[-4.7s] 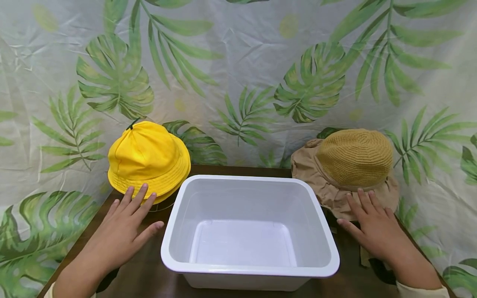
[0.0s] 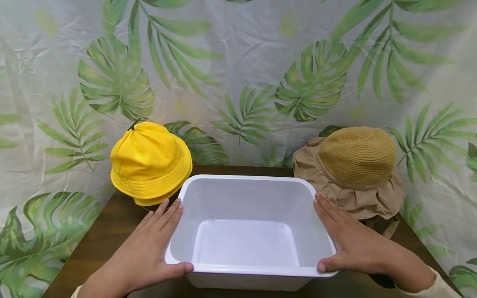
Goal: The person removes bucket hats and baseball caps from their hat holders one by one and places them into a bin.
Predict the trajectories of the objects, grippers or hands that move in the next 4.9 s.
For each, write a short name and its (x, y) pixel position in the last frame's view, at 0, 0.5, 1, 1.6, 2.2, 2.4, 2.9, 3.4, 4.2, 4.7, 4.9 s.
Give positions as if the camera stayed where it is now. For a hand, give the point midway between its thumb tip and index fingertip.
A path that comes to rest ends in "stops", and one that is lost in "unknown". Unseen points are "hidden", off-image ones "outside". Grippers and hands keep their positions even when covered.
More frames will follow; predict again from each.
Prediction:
yellow bucket hat with green sprout: (151, 160) (151, 160) (151, 160) (151, 160) (151, 160) (151, 160) (153, 161) (152, 160) (152, 157) (153, 152) (155, 149)
left hand: (191, 234) (177, 198) (160, 155) (154, 134) (153, 128) (153, 127) (150, 128) (152, 129) (150, 122) (155, 115) (157, 113)

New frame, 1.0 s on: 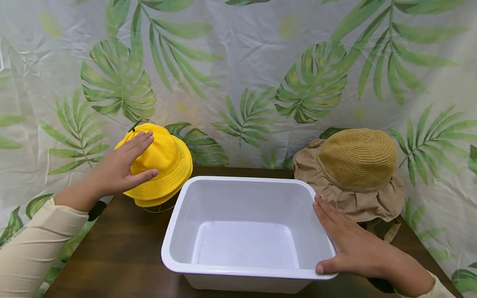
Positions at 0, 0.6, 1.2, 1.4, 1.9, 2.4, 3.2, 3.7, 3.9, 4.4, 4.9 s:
yellow bucket hat with green sprout: (155, 161) (155, 161) (155, 161) (155, 161) (153, 162) (153, 161) (153, 158) (154, 153) (155, 150) (160, 148) (168, 147)
left hand: (160, 156) (154, 135) (154, 129) (154, 128) (151, 129) (153, 130) (151, 123) (156, 116) (158, 114) (169, 110) (182, 107)

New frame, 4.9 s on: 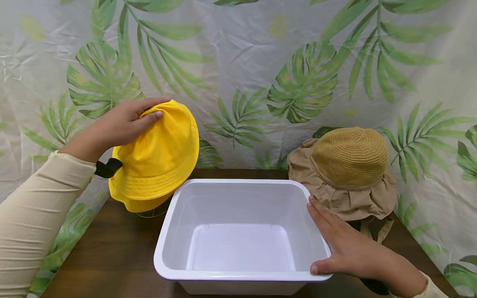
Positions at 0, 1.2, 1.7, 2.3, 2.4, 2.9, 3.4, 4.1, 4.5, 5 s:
yellow bucket hat with green sprout: (157, 151) (221, 181) (230, 210) (241, 230) (241, 233) (238, 235) (239, 245) stops
left hand: (172, 109) (235, 138) (250, 168) (261, 199) (261, 203) (251, 208) (258, 229) (252, 218) (248, 201) (224, 168)

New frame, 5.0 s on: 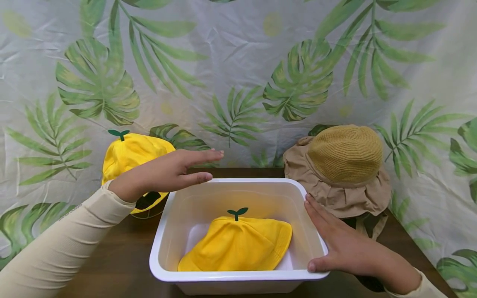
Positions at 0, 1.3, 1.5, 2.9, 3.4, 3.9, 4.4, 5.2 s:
yellow bucket hat with green sprout: (137, 161) (137, 161) (137, 161) (138, 172) (139, 172) (140, 168) (133, 162) (134, 153)
left hand: (220, 168) (142, 131) (141, 133) (141, 137) (140, 136) (137, 131) (131, 123) (137, 108)

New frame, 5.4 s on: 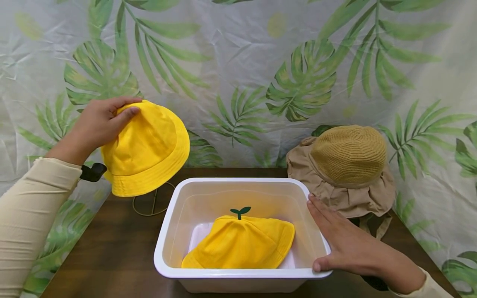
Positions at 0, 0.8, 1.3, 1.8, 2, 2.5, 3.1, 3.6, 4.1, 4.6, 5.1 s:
yellow bucket hat with green sprout: (145, 149) (144, 147) (134, 137) (123, 122) (124, 119) (153, 133) (206, 175) (228, 211) (235, 229) (240, 237) (241, 241)
left hand: (146, 106) (152, 103) (132, 87) (108, 68) (108, 63) (146, 78) (212, 124) (244, 168) (258, 204) (259, 219) (258, 221)

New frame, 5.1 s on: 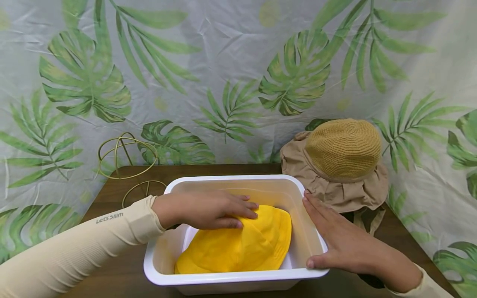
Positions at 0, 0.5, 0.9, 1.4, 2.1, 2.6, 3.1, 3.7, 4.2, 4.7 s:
left hand: (252, 221) (251, 224) (238, 215) (190, 206) (177, 239) stops

